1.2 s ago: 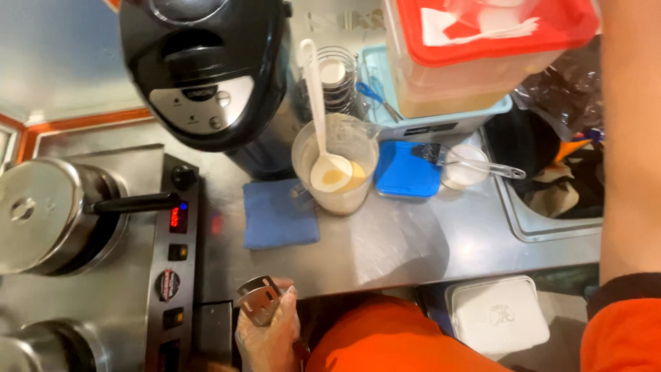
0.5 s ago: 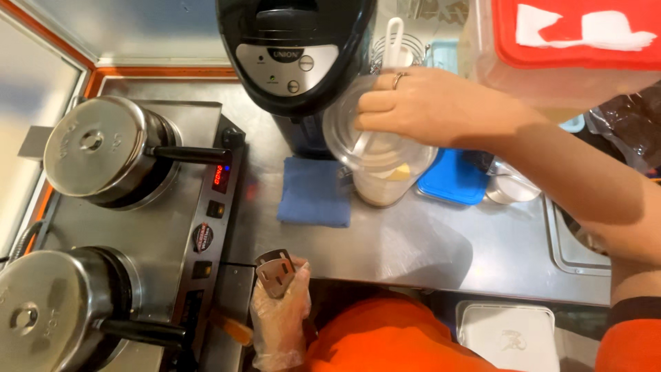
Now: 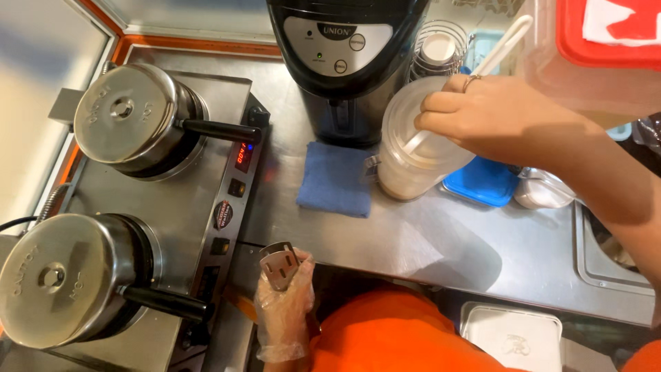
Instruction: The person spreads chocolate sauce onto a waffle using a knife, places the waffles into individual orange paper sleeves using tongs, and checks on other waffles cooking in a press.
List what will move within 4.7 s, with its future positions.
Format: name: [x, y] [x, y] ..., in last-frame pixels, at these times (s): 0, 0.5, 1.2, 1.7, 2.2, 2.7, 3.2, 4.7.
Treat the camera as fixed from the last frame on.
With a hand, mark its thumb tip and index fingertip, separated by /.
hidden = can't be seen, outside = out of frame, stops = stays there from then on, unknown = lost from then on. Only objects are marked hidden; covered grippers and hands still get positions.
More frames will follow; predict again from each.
metal tongs with wooden handle: [285, 279] [299, 267] [332, 291] [343, 347] [380, 333] [489, 276] [524, 254] [483, 268]
brown plastic bag of chocolate: [650, 132] [650, 132] [650, 132] [650, 132] [650, 132] [650, 132] outside outside
left hand: [310, 262]/[302, 259] [321, 255]/[317, 247] [329, 269]/[346, 272] [353, 324]/[362, 327] [387, 303]/[394, 308] [494, 247]/[496, 251] [527, 221]/[528, 227] [482, 237]/[485, 242]
right hand: [459, 129]/[433, 121] [417, 181]/[414, 164] [365, 350]/[363, 319] outside [517, 287]/[509, 269] outside outside outside

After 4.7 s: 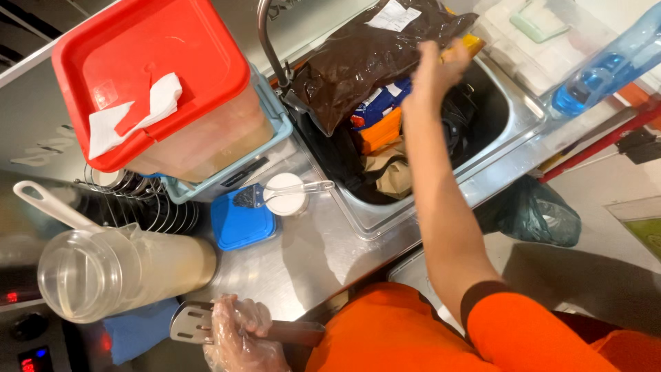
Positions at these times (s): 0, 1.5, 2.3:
metal tongs with wooden handle: [243, 328] [232, 339] outside
left hand: [222, 305]/[233, 303] [221, 313]/[227, 310] outside
right hand: [422, 50]/[451, 42] [325, 132]/[329, 109] outside

